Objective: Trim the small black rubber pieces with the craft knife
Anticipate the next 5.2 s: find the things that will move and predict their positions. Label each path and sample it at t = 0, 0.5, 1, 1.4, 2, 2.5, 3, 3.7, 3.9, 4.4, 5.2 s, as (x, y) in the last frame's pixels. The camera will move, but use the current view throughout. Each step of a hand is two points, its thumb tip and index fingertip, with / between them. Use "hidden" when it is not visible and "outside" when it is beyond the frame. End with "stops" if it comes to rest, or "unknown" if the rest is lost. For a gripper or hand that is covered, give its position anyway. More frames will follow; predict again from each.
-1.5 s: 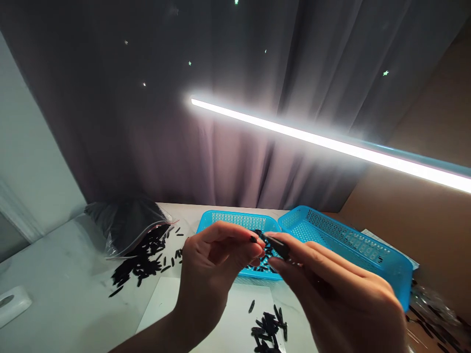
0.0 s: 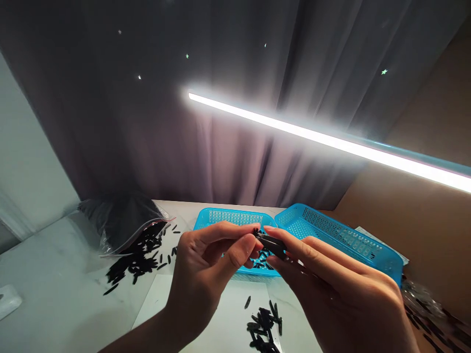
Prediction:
pink-handled thread snips: hidden hidden hidden hidden hidden hidden hidden hidden (304, 247) (332, 295) outside
small black rubber piece: (255, 233) (258, 237) (258, 239) (258, 240) (259, 238) (260, 238) (261, 241) (262, 243) (261, 242) (272, 255) (311, 324)
left hand: (257, 234)/(260, 231) (258, 239)/(267, 233) (258, 238)/(267, 240) (265, 236)/(269, 236) (261, 233)/(266, 235) (262, 239)/(269, 235) (264, 244)/(271, 240) (268, 249)/(273, 244) (265, 243)/(269, 242) (271, 251)/(280, 249) (313, 319)/(318, 319)
right hand: (277, 256)/(263, 233) (277, 257)/(263, 233) (283, 261)/(266, 238) (289, 257)/(272, 239) (292, 255)/(276, 239) (287, 258)/(272, 242) (286, 259)/(271, 240) (296, 259)/(279, 243) (304, 245)/(291, 234) (318, 288)/(315, 288) outside

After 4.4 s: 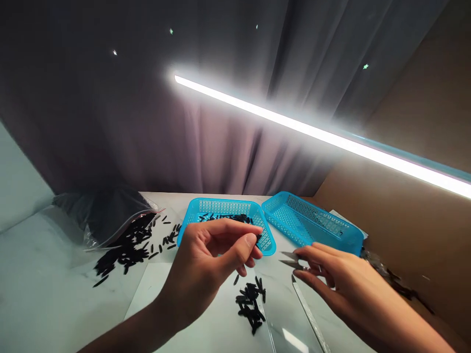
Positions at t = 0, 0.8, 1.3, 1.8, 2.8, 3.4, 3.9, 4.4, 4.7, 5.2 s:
pink-handled thread snips: (308, 265) (367, 307) (380, 325) stops
small black rubber piece: (258, 237) (289, 290) (281, 293) (279, 284) (240, 235) (244, 237) (242, 237) (241, 240) (250, 252) (244, 240)
left hand: (258, 234)/(266, 232) (291, 286)/(295, 285) (284, 290)/(295, 291) (286, 294)/(286, 288) (247, 233)/(238, 227) (248, 235)/(241, 229) (248, 238)/(238, 244) (245, 241)/(238, 252) (252, 250)/(241, 259) (250, 239)/(240, 242)
right hand: (296, 262)/(293, 262) (363, 307)/(361, 307) (302, 317)/(299, 306) (310, 313)/(290, 285) (292, 253)/(296, 230) (267, 260)/(273, 265) (249, 277)/(252, 286) (255, 277)/(248, 277) (266, 270)/(265, 273) (258, 261)/(283, 281)

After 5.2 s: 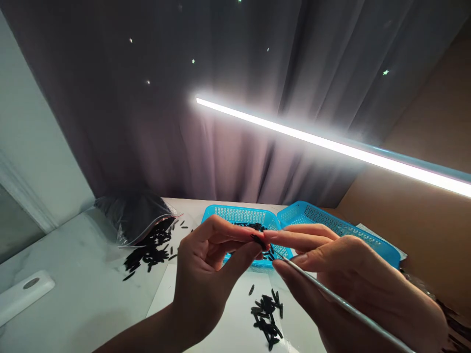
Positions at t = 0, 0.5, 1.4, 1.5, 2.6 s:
white craft knife: (346, 305) (354, 305) (362, 306) (352, 309) (327, 337)
bunch of black rubber pieces: (266, 316) (266, 316) (266, 316) (266, 316) (256, 304)
left hand: (264, 241)/(255, 242) (261, 242)/(254, 244) (252, 253)/(252, 250) (262, 284)/(262, 268) (227, 301)/(232, 271)

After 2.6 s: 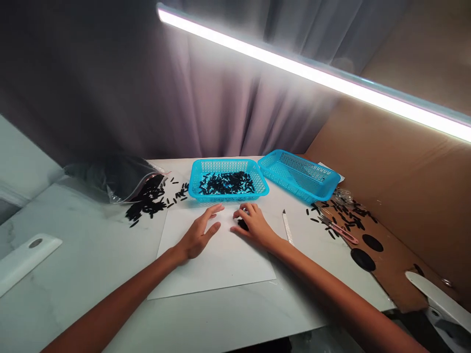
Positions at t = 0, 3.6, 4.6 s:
bunch of black rubber pieces: (243, 223) hidden (270, 157)
small black rubber piece: hidden (243, 204) (248, 168)
left hand: (222, 220)/(224, 204) (244, 205)/(247, 197) (245, 170)/(247, 165)

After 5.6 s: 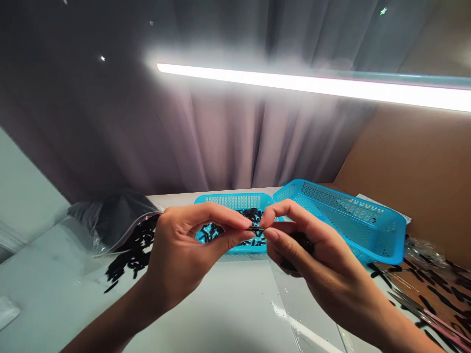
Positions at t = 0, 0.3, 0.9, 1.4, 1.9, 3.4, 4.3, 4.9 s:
bunch of black rubber pieces: (298, 247) (299, 245) (301, 244) (301, 248) (289, 254) (309, 253) (421, 210) (273, 257)
small black rubber piece: (257, 228) (258, 225) (259, 229) (259, 232) (239, 207) hidden hidden hidden
left hand: (249, 230)/(251, 229) (248, 225)/(254, 224) (254, 229)/(253, 228) (256, 232)/(256, 232) (234, 203)/(234, 209) (260, 239)/(253, 228) (219, 228)/(244, 257) (232, 256)/(238, 282)
right hand: (266, 220)/(264, 235) (268, 214)/(265, 235) (268, 215)/(264, 241) (267, 216)/(265, 245) (258, 209)/(260, 232) (266, 230)/(265, 240) (365, 192)/(363, 189) (245, 250)/(243, 241)

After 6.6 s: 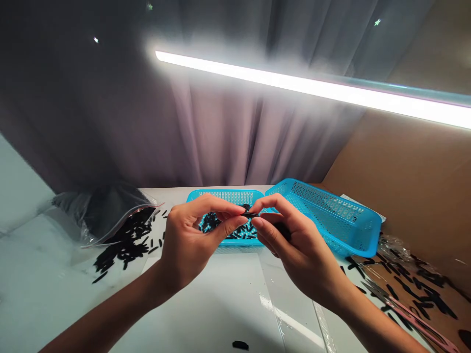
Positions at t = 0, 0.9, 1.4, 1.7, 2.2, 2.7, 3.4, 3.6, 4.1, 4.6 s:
bunch of black rubber pieces: (280, 230) (280, 239) (283, 237) (282, 237) (283, 234) (288, 237) (292, 238) (289, 238) (297, 213) (294, 233)
small black rubber piece: (250, 214) (251, 223) (250, 227) (251, 229) (251, 226) (251, 227) (253, 228) (252, 226) hidden hidden
small black rubber piece: (240, 345) (240, 345) (240, 345) (240, 345) (240, 345) (240, 345) (240, 345) (240, 345) (240, 345) (233, 294)
left hand: (244, 217)/(244, 213) (245, 225)/(245, 222) (247, 232)/(248, 230) (247, 234)/(247, 238) (243, 231)/(245, 232) (243, 231)/(242, 228) (245, 228)/(241, 227) (243, 225)/(243, 227) (228, 210)/(233, 203) outside/(236, 348)
right hand: (252, 215)/(251, 220) (247, 223)/(249, 228) (250, 222)/(247, 228) (250, 223)/(246, 229) (250, 221)/(250, 225) (256, 224)/(255, 228) (258, 225)/(259, 232) (256, 223)/(257, 229) (265, 197)/(271, 206) (266, 192)/(275, 204)

